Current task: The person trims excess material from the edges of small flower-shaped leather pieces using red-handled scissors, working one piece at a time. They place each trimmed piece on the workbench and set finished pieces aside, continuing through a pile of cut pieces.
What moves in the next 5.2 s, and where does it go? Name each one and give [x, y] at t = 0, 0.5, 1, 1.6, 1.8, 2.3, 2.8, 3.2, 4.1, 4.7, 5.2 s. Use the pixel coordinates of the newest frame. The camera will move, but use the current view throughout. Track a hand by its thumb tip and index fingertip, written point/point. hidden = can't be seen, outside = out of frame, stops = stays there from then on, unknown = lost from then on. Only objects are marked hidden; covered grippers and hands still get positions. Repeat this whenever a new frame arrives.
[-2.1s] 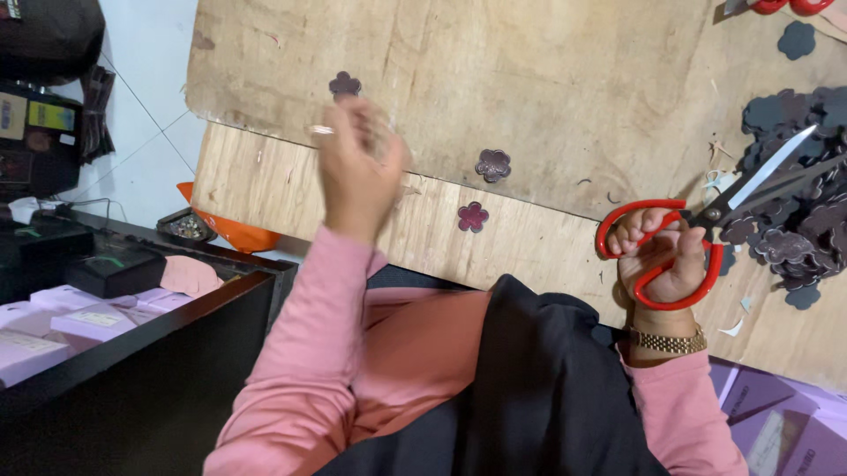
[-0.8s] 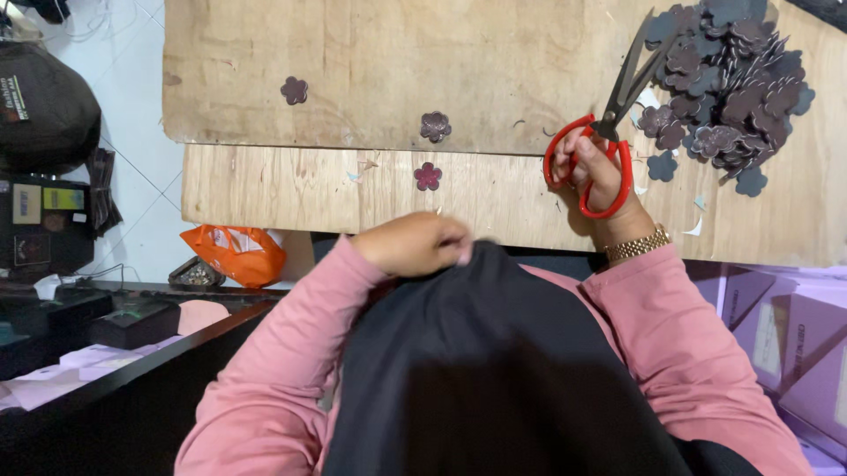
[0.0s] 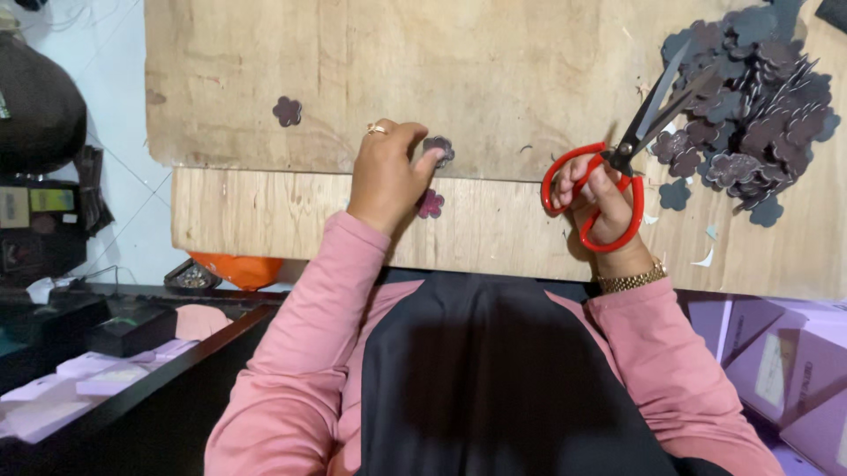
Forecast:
red-handled scissors: [617, 159] [606, 148] [673, 62] [665, 94] [674, 94] [655, 99] [601, 138] [526, 195] stops
dark brown leather flower piece: [439, 149] [447, 134] [531, 118] [524, 153] [522, 150] [520, 144] [481, 123] [502, 120] [510, 141] stops
left hand: [436, 153]/[423, 135] [448, 133]/[445, 129] [494, 91]/[511, 47] [508, 163]/[507, 113] [506, 162]/[502, 114] [520, 168]/[511, 147] [484, 126]/[495, 105] [493, 134]/[478, 112] [508, 155]/[476, 106] [503, 154]/[471, 111] [502, 156]/[470, 109]
right hand: [597, 170]/[578, 175] [569, 165]/[562, 170] [553, 123]/[591, 94] [578, 136]/[583, 131] [584, 133]/[588, 124] [556, 148]/[584, 125] [539, 187]/[547, 177] [498, 244]/[494, 220] [515, 240]/[494, 225] [516, 231]/[494, 231] [515, 235]/[505, 234]

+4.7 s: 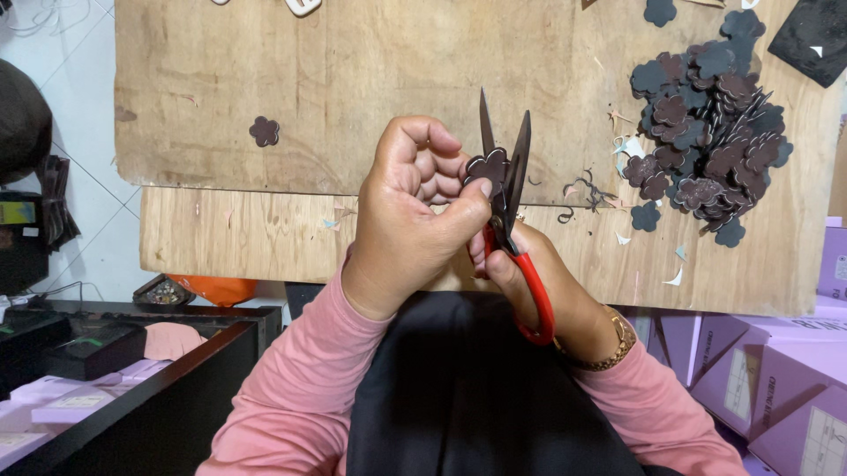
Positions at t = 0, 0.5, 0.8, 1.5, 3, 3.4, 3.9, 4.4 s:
left hand: [484, 186]/[452, 144] [482, 187]/[451, 141] [480, 188]/[447, 142] [482, 185]/[451, 141] [460, 190]/[458, 197] [463, 193]/[456, 198] [462, 196]/[453, 200] [462, 191]/[448, 194]
right hand: [496, 261]/[475, 256] [495, 265]/[486, 259] [499, 266]/[486, 263] [496, 263]/[487, 266] [504, 280]/[488, 272] [501, 283]/[487, 276] [503, 278]/[490, 282] [503, 272]/[491, 280]

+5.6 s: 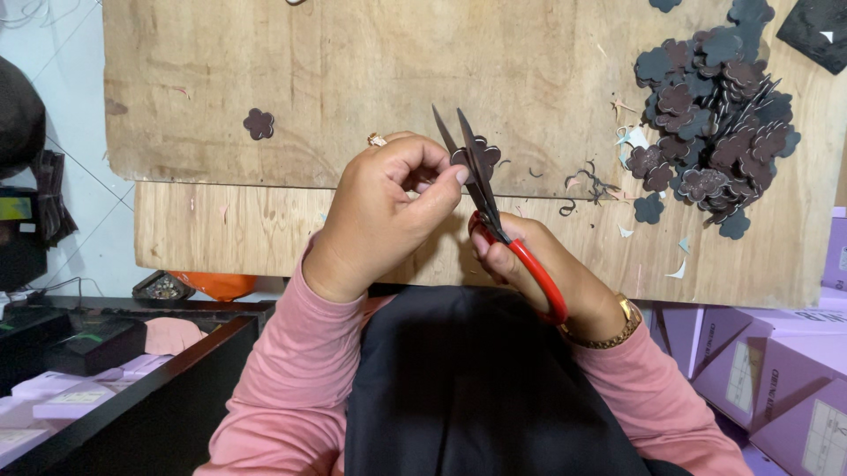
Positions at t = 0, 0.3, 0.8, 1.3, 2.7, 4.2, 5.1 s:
red-handled scissors: [487, 214] [509, 205] [586, 143] [583, 150] [616, 151] [502, 222] [500, 215]
dark brown leather flower piece: [475, 159] [475, 134] [493, 153] [472, 156] [492, 171] [478, 155] [477, 162]
left hand: [461, 176]/[449, 180] [460, 154]/[461, 159] [484, 177]/[479, 166] [468, 159]/[474, 147] [488, 181]/[490, 141] [477, 172]/[457, 138] [481, 177]/[484, 149]
right hand: [486, 254]/[483, 260] [509, 250]/[490, 244] [502, 173]/[525, 159] [491, 181]/[522, 159] [528, 180]/[554, 163] [484, 261]/[477, 240] [490, 259]/[477, 248]

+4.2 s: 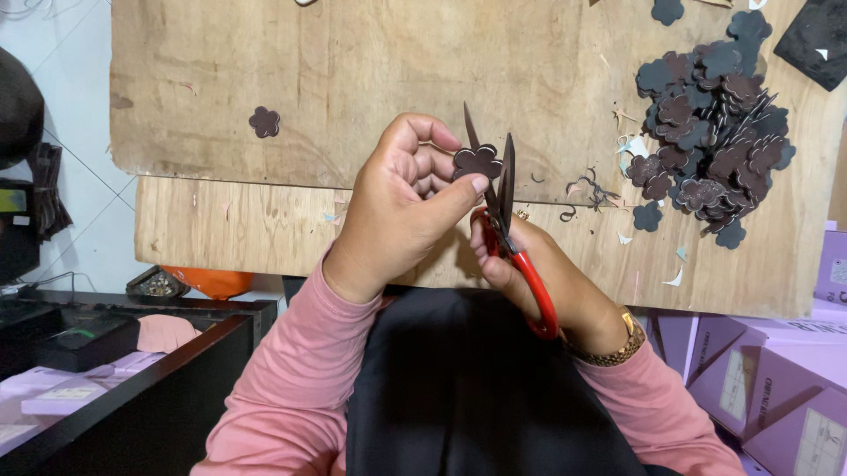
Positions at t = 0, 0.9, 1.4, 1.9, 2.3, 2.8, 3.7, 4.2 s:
red-handled scissors: [500, 230] [498, 224] [497, 218] [500, 204] [499, 200] [498, 198] [497, 208] [497, 222]
dark brown leather flower piece: [476, 164] [476, 172] [475, 167] [478, 154] [477, 149] [474, 147] [475, 154] [468, 150]
left hand: [476, 181]/[456, 147] [480, 187]/[483, 158] [479, 184]/[471, 163] [483, 171]/[476, 150] [480, 168]/[475, 145] [476, 164]/[477, 144] [475, 169]/[477, 148] [461, 169]/[463, 147]
right hand: [482, 269]/[475, 247] [488, 268]/[475, 256] [489, 261]/[478, 251] [500, 238]/[486, 251] [495, 231]/[487, 244] [494, 229]/[485, 243] [493, 246]/[478, 245] [500, 260]/[482, 261]

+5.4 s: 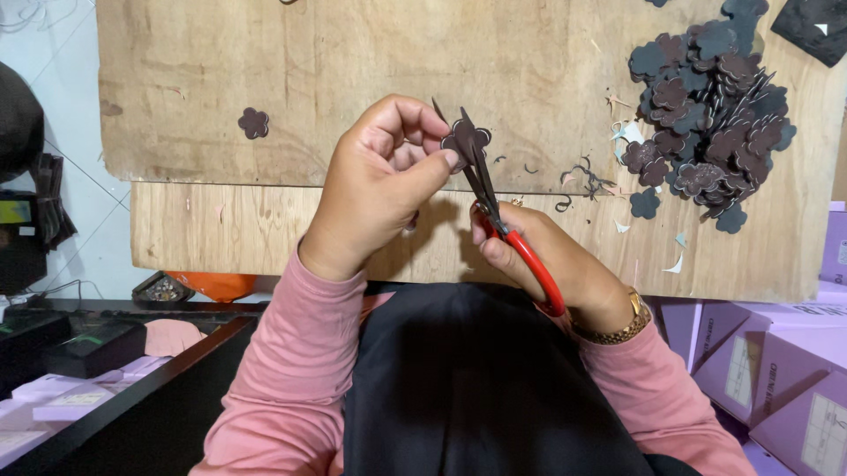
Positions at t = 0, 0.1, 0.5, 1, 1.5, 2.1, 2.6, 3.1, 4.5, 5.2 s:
red-handled scissors: [488, 209] [489, 209] [491, 213] [491, 212] [489, 208] [491, 208] [584, 144] [566, 117] [535, 173] [497, 212]
dark brown leather flower piece: [466, 141] [469, 144] [477, 157] [475, 157] [474, 153] [470, 147] [471, 143] [461, 141] [457, 142] [465, 152]
left hand: [451, 157]/[440, 132] [456, 161]/[441, 127] [461, 170]/[430, 136] [461, 170]/[424, 138] [459, 169]/[419, 137] [458, 166]/[430, 93] [464, 162]/[459, 121] [464, 152]/[467, 139] [456, 153]/[457, 107] [463, 163]/[444, 121]
right hand: [481, 246]/[479, 243] [486, 251]/[478, 244] [490, 257]/[479, 251] [495, 254]/[487, 255] [493, 248]/[485, 254] [499, 245]/[480, 250] [499, 179]/[519, 164] [487, 155]/[518, 137] [493, 209]/[501, 198] [489, 252]/[476, 239]

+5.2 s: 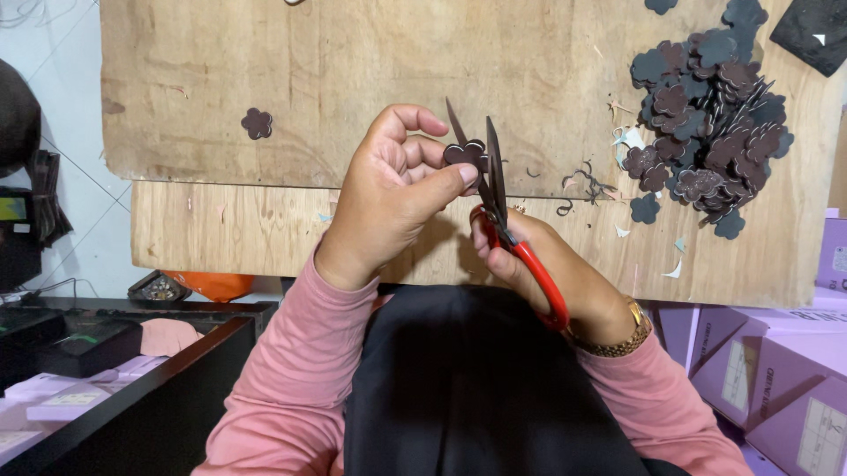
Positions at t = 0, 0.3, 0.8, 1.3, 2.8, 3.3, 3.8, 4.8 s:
red-handled scissors: [498, 218] [497, 217] [496, 214] [500, 217] [627, 175] [618, 169] [640, 167] [624, 176]
dark brown leather flower piece: [466, 159] [466, 161] [466, 163] [475, 165] [482, 174] [501, 197] [490, 182] [505, 183]
left hand: [464, 170]/[445, 128] [465, 174]/[444, 133] [465, 175]/[444, 135] [470, 175]/[450, 141] [475, 167]/[483, 164] [499, 210]/[505, 177] [486, 198]/[480, 160] [493, 210]/[490, 171]
right hand: [489, 258]/[476, 245] [487, 254]/[484, 248] [491, 253]/[485, 251] [510, 256]/[463, 227] [540, 193]/[551, 188] [532, 193]/[551, 178] [557, 179]/[567, 175] [527, 194]/[560, 182]

